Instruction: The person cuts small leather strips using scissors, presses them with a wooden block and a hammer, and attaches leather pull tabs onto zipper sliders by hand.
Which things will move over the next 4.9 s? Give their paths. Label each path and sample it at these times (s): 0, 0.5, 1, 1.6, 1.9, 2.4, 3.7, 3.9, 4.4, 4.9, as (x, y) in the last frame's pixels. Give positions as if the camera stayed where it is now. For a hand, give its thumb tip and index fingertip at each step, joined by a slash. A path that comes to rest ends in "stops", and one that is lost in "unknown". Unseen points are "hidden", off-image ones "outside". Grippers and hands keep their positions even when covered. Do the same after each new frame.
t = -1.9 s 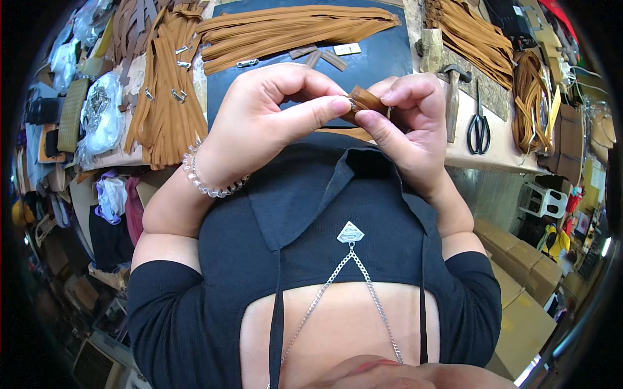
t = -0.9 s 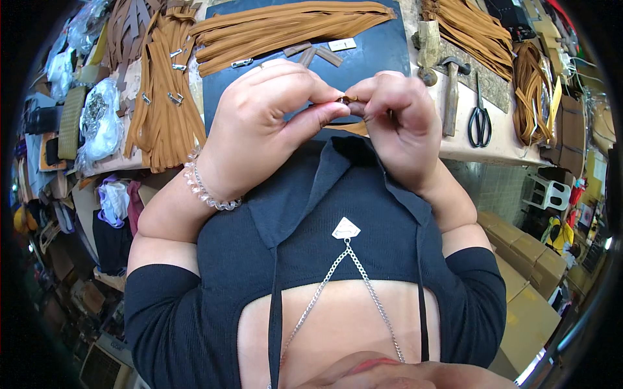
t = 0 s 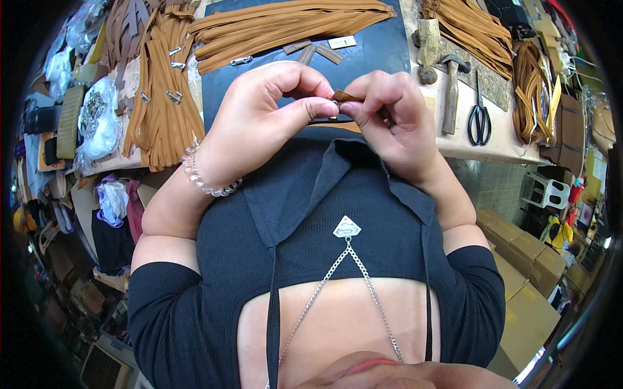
brown zipper strip: (349, 98) (347, 85) (356, 123) (365, 126) (365, 131) (357, 129) (354, 124) (355, 125) (347, 99) (340, 100)
metal zipper slider: (336, 104) (338, 90) (351, 99) (351, 123) (351, 128) (345, 121) (341, 103) (342, 112) (342, 119) (335, 122)
left hand: (329, 113)/(323, 102) (333, 101)/(324, 90) (325, 105)/(330, 93) (334, 121)/(331, 109) (338, 124)/(333, 118) (321, 126)/(335, 103) (327, 104)/(339, 78) (323, 118)/(334, 100) (321, 124)/(332, 106) (312, 118)/(329, 114)
right hand: (349, 113)/(361, 103) (353, 98)/(367, 98) (358, 99)/(368, 69) (376, 117)/(355, 105) (382, 123)/(355, 116) (361, 119)/(355, 104) (350, 101)/(354, 92) (353, 109)/(357, 99) (356, 125)/(353, 113) (351, 126)/(345, 116)

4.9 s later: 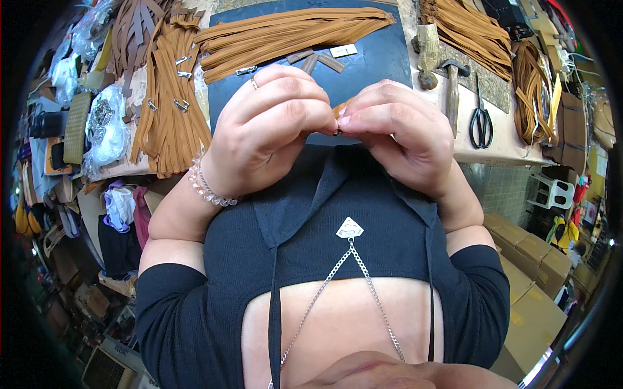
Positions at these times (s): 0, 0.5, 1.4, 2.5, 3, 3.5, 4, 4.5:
brown zipper strip: (342, 109) (341, 112) (341, 117) (356, 105) (364, 125) (334, 92) (309, 68) (287, 80)
metal zipper slider: (337, 130) (332, 136) (340, 134) (341, 96) (332, 99) (343, 100) (352, 100) (335, 95)
left hand: (315, 127)/(331, 122) (301, 126)/(333, 116) (316, 134)/(333, 121) (322, 103)/(327, 89) (330, 118)/(340, 90) (306, 97)/(318, 92) (230, 30)/(226, 29) (218, 53)/(212, 38)
right hand: (353, 133)/(347, 124) (357, 128)/(346, 125) (361, 129)/(345, 121) (334, 113)/(347, 99) (338, 122)/(345, 111) (326, 106)/(341, 100) (352, 115)/(361, 121) (359, 119)/(381, 115)

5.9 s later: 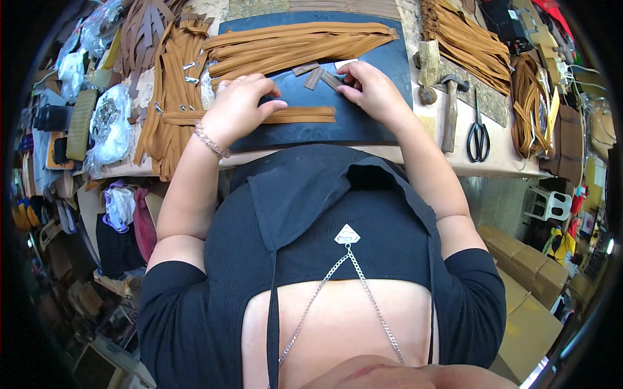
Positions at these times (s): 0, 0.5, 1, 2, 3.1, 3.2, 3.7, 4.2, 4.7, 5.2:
brown zipper strip: (265, 116) (248, 117) (248, 117) (251, 116) (252, 116) (251, 115) (250, 120) stops
small brown leather tab: (331, 81) (327, 105) (329, 113) (338, 96) (336, 107) (338, 104) (333, 111) stops
left hand: (280, 104)/(271, 95) (330, 112)/(326, 116) (328, 124)/(325, 124) (317, 117)/(327, 108) (324, 112)/(332, 100) (324, 110)/(331, 98) (323, 119)/(319, 113) (325, 115)/(318, 110) (323, 115)/(323, 104) (325, 116)/(324, 106)
right hand: (340, 90)/(341, 74) (338, 115)/(340, 109) (334, 126)/(334, 116) (344, 92)/(344, 87) (341, 104)/(347, 97) (343, 105)/(347, 97) (341, 119)/(344, 112) (336, 114)/(342, 110) (336, 114)/(342, 111) (339, 110)/(335, 102)

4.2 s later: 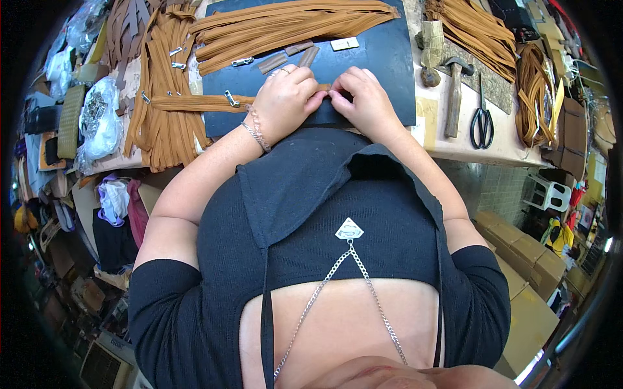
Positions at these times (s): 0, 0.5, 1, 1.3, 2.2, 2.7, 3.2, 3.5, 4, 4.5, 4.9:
left hand: (321, 95)/(313, 90) (319, 96)/(319, 84) (321, 97)/(320, 86) (316, 99)/(314, 92) (306, 100)/(326, 92) (311, 102)/(317, 94) (313, 101)/(317, 93) (313, 101)/(317, 94) (312, 103)/(317, 95) (318, 101)/(320, 93) (326, 102)/(320, 98)
right hand: (333, 94)/(339, 91) (333, 95)/(339, 91) (336, 90)/(332, 82) (337, 93)/(336, 88) (348, 93)/(343, 81) (337, 93)/(336, 87) (338, 95)/(337, 90) (336, 97)/(339, 94) (334, 97)/(335, 93) (336, 99)/(336, 94) (341, 100)/(343, 93)

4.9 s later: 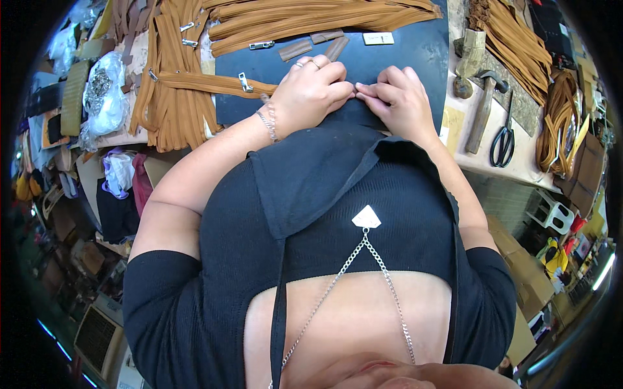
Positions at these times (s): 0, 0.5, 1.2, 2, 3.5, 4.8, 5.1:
brown zipper strip: (251, 88) (252, 85) (253, 82) (252, 82) (251, 86) (228, 105) hidden
wooden-handled hammer: (483, 107) (483, 100) (418, 92) (406, 101) (485, 116) stops
bunch of brown zipper strips: (316, 18) (316, 18) (316, 18) (316, 18) (316, 18) (316, 18) outside
left hand: (348, 97)/(342, 91) (347, 91)/(340, 85) (333, 83)/(327, 81) (332, 85)/(328, 83) (370, 109)/(366, 102) outside (369, 22)/(379, 2)
right hand: (365, 96)/(368, 89) (467, 105)/(488, 86) (416, 136)/(425, 111) (394, 131)/(405, 113) (386, 110)/(389, 106) (389, 99)/(399, 106) (388, 100)/(397, 107)

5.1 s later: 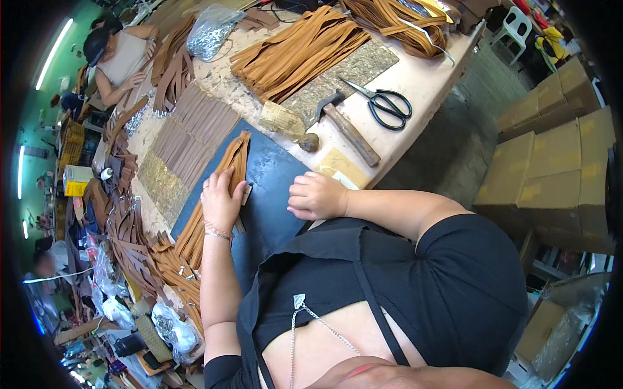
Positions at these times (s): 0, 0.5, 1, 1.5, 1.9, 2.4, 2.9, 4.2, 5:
brown zipper strip: hidden hidden hidden (210, 268) (229, 267) (254, 265) (246, 244) (251, 236) (251, 233)
bunch of brown zipper strips: (226, 175) (226, 173) (227, 164) (213, 191) (219, 173) (189, 235) (187, 234) (187, 234) (192, 220)
left hand: (241, 184)/(230, 169) (236, 181)/(228, 179) (222, 175)/(220, 179) (188, 228)/(179, 240) (229, 234)/(221, 243) (235, 290)/(229, 281) (245, 256)/(237, 250) (206, 236)/(202, 235) (216, 199)/(210, 195)
right hand: (292, 210)/(301, 205) (275, 207)/(275, 200) (243, 213)/(228, 185) (232, 179)/(232, 166) (226, 134)/(217, 131) (111, 152)/(105, 171) (249, 232)/(244, 218) (282, 183)/(285, 173) (242, 172)/(243, 167)

